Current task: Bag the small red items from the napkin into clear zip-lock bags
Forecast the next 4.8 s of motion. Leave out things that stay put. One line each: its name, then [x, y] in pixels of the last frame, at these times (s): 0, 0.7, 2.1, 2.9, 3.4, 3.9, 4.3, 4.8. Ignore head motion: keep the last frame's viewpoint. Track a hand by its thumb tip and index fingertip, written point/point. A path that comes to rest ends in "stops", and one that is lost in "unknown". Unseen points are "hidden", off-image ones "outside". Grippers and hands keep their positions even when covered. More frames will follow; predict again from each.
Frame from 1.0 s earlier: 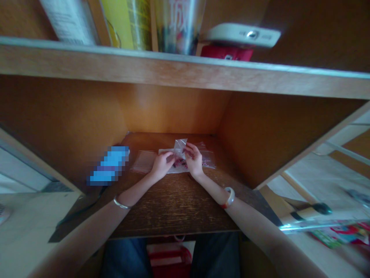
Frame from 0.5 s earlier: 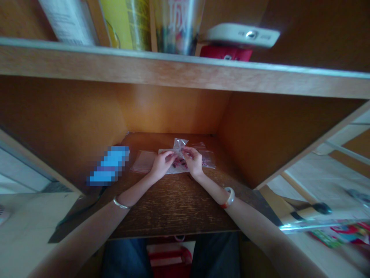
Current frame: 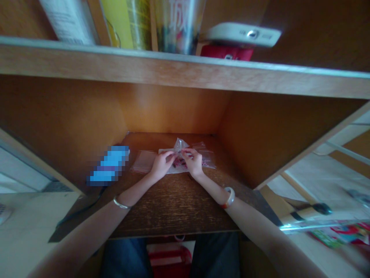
small clear zip-lock bag: [180, 147] [182, 145] [173, 147] [175, 141] [174, 137] [177, 139] stops
left hand: [175, 155]/[177, 154] [176, 155]/[178, 152] [169, 147]/[167, 146] [172, 149]/[169, 153] [170, 148]/[169, 150] [173, 150]/[172, 152] stops

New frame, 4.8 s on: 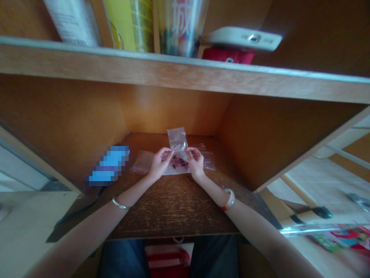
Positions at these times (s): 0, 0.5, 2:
right hand: [187, 149]/[186, 150] [183, 150]/[183, 152] [181, 153]/[177, 154]

